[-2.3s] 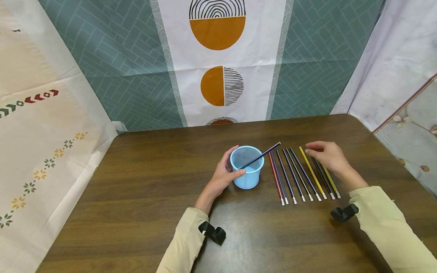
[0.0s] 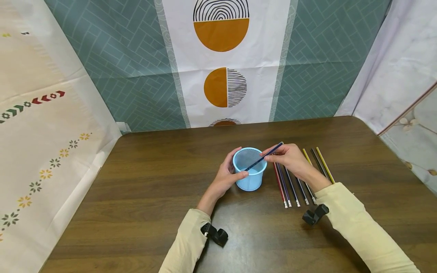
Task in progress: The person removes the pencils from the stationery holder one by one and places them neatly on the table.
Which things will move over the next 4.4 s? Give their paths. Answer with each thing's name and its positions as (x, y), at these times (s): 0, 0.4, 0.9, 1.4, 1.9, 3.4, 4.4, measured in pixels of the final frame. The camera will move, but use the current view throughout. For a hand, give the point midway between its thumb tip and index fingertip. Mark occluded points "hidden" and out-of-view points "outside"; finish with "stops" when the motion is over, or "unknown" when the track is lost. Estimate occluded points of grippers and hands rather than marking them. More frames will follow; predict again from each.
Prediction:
dark blue striped pencil: (263, 158) (265, 156) (266, 154) (268, 153) (272, 148) (282, 148) (302, 154)
right hand: (262, 156) (264, 154) (266, 151) (267, 151) (271, 143) (278, 138) (295, 139)

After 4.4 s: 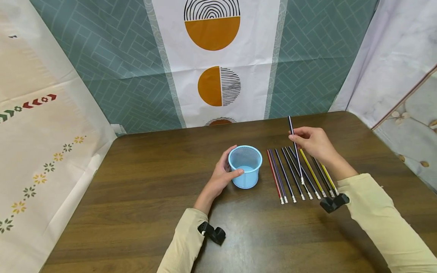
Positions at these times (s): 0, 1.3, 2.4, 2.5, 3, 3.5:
dark blue striped pencil: (296, 150) (317, 156) (334, 163) (334, 164) stops
right hand: (289, 136) (310, 141) (326, 149) (327, 150) (326, 153) (325, 153)

